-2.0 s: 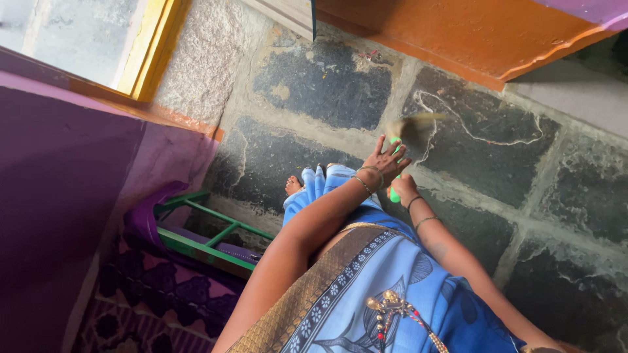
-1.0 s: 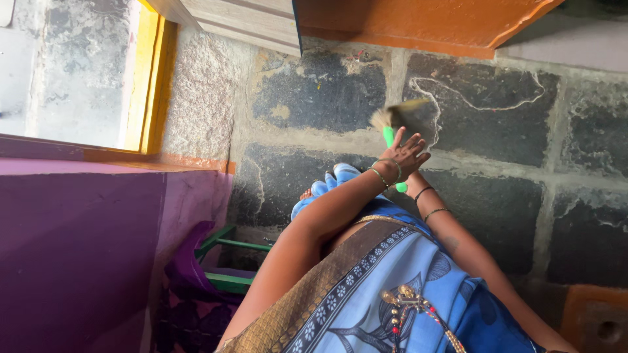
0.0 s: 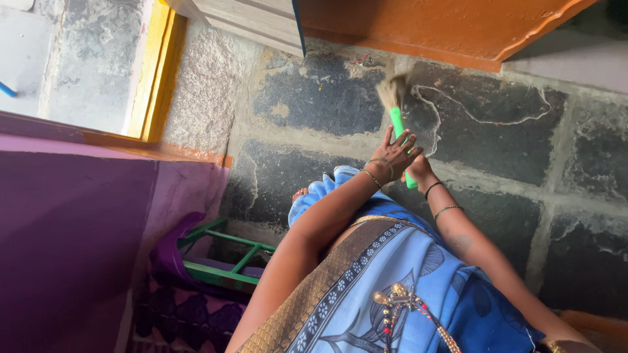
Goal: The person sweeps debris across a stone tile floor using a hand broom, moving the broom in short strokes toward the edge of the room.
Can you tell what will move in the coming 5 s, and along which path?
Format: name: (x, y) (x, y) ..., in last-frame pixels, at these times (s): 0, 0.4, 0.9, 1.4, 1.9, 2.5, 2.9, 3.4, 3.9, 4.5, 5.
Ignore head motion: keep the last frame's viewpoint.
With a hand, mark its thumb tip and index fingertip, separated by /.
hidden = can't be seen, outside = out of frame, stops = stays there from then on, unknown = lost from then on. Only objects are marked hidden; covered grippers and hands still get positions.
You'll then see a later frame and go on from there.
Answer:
grass hand broom with green handle: (395, 116) (357, 120) (387, 124) (334, 117) (338, 113) (321, 113) (363, 85) (366, 43) (356, 37) (383, 51) (392, 60)
left hand: (401, 175)/(421, 148) (401, 162)/(422, 144) (391, 158)/(411, 140) (386, 150)/(406, 136) (371, 143)/(390, 126) (386, 136)/(400, 117) (386, 123)/(400, 106) (403, 107)/(417, 83) (396, 102)/(409, 68) (422, 108)/(442, 82) (418, 106)/(437, 83)
right hand: (398, 160)/(399, 157) (404, 181)/(403, 174) (432, 167)/(418, 162) (375, 163)/(376, 144) (384, 147)/(385, 138) (372, 139)/(371, 125) (406, 118)/(404, 114) (433, 85)/(416, 80) (394, 62)/(384, 57) (457, 94)/(449, 70) (447, 89)/(445, 78)

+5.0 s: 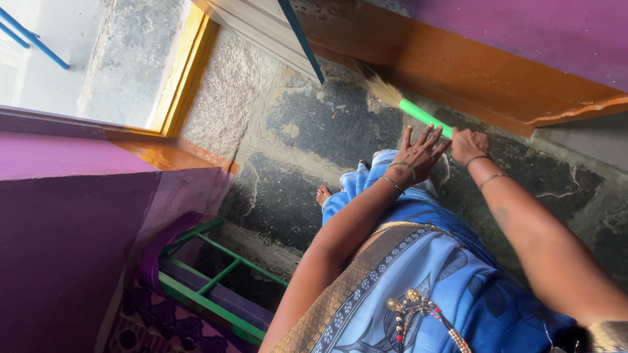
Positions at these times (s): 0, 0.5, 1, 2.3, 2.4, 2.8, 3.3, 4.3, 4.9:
grass hand broom with green handle: (408, 107) (425, 109) (442, 112) (424, 144) (422, 145) (405, 142) (438, 148) (426, 120) (413, 86)
left hand: (428, 159)/(450, 140) (433, 163)/(456, 145) (438, 170)/(464, 150) (428, 179)/(451, 162) (429, 181)/(452, 164) (430, 179)/(450, 161) (425, 178)/(448, 162) (434, 172)/(456, 152) (436, 154)/(457, 133)
right hand: (459, 143)/(458, 132) (474, 159)/(473, 146) (501, 176)/(498, 158) (458, 202)/(460, 194) (457, 203)/(458, 194) (446, 198)/(446, 188) (466, 213)/(465, 201) (476, 181)/(474, 169) (487, 141)/(477, 121)

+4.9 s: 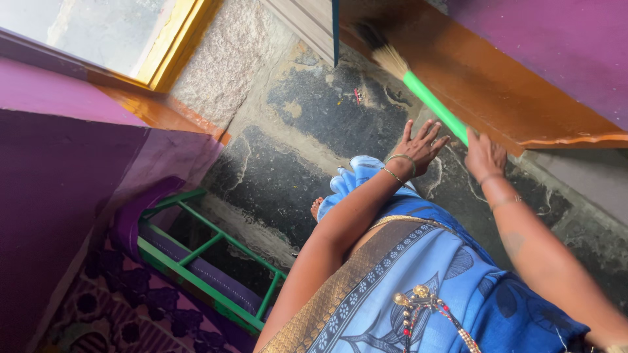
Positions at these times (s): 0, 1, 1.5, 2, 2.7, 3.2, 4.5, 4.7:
grass hand broom with green handle: (413, 82) (396, 80) (381, 115) (358, 124) (409, 136) (413, 167) (386, 157) (387, 149)
left hand: (425, 154)/(448, 136) (418, 155)/(439, 134) (392, 171)/(413, 139) (391, 180)/(411, 154) (399, 182)/(422, 168) (412, 194)/(435, 182) (376, 210)/(398, 199) (370, 216)/(395, 204)
right hand: (474, 150)/(469, 128) (438, 139)/(435, 123) (408, 159)/(404, 151) (384, 177)/(384, 170) (439, 213)/(443, 195) (412, 213)/(416, 210) (378, 204)/(381, 203) (384, 202)/(386, 193)

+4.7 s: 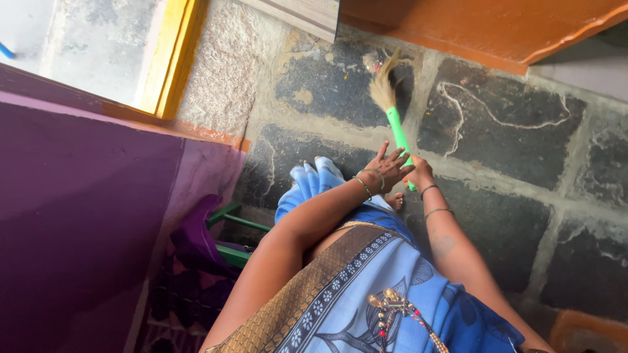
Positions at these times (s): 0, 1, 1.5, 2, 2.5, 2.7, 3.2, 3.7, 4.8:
grass hand broom with green handle: (392, 115) (401, 116) (393, 153) (398, 96) (397, 84) (430, 97) (410, 130) (425, 119) (468, 184)
left hand: (389, 185)/(412, 168) (406, 174)/(426, 159) (402, 163)/(423, 142) (393, 154)/(412, 134) (404, 151)/(426, 136) (410, 155)/(435, 141) (403, 160)/(428, 147) (410, 171)/(434, 161) (415, 183)/(439, 172)
right hand: (400, 169)/(401, 160) (417, 194)/(416, 177) (439, 191)/(427, 185) (440, 133)/(444, 129) (458, 155)/(448, 137) (463, 187)/(472, 164) (404, 180)/(404, 183) (409, 188)/(411, 185) (437, 191)/(438, 196)

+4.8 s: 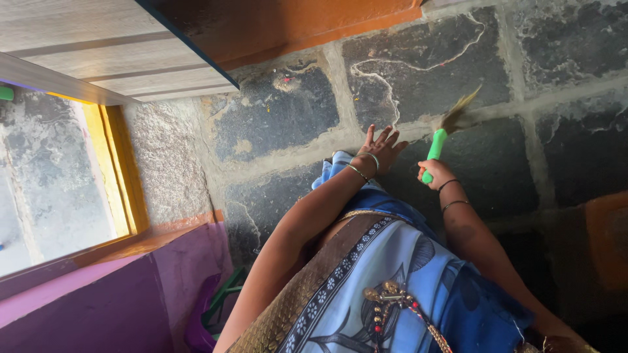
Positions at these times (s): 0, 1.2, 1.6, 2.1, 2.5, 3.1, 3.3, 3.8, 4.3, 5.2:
grass hand broom with green handle: (440, 136) (413, 116) (367, 89) (401, 115) (357, 101) (350, 137) (368, 118) (345, 122) (336, 102) (299, 122)
left hand: (389, 163)/(406, 141) (387, 154)/(401, 136) (386, 153)/(400, 132) (374, 152)/(387, 130) (374, 145)/(376, 119) (382, 133)/(384, 106) (385, 127)/(387, 102) (393, 124)/(392, 100) (365, 135)/(364, 110) (318, 159)/(314, 134)
right hand: (417, 157)/(421, 161) (404, 163)/(404, 162) (404, 153)/(399, 125) (397, 151)/(387, 144) (368, 132)/(363, 133) (407, 137)/(404, 132) (423, 119)/(414, 120) (414, 124)/(401, 128) (390, 111)/(380, 112) (347, 123)/(335, 126)

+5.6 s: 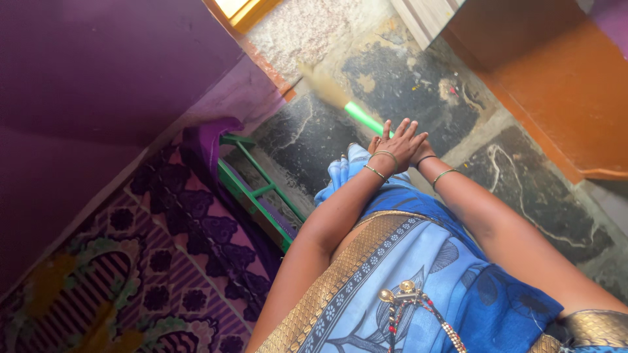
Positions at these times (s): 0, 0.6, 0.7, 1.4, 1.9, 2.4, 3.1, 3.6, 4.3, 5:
grass hand broom with green handle: (353, 110) (374, 55) (363, 32) (325, 42) (261, 6) (296, 15) (328, 57) (398, 132) (415, 144) (433, 199)
left hand: (402, 156)/(424, 134) (365, 105)/(382, 82) (360, 97)/(375, 73) (326, 62)/(339, 34) (301, 46)/(318, 19) (295, 47)/(315, 28) (337, 128)/(362, 110) (372, 159)/(401, 151) (411, 201)/(435, 202) (409, 194)/(433, 194)
right hand: (391, 154)/(389, 137) (402, 103)/(389, 94) (378, 89)/(371, 83) (361, 83)/(352, 79) (296, 59)/(297, 42) (334, 62)/(323, 60) (326, 114)/(335, 104) (380, 183)/(378, 174) (391, 204)/(403, 199) (395, 210)/(395, 214)

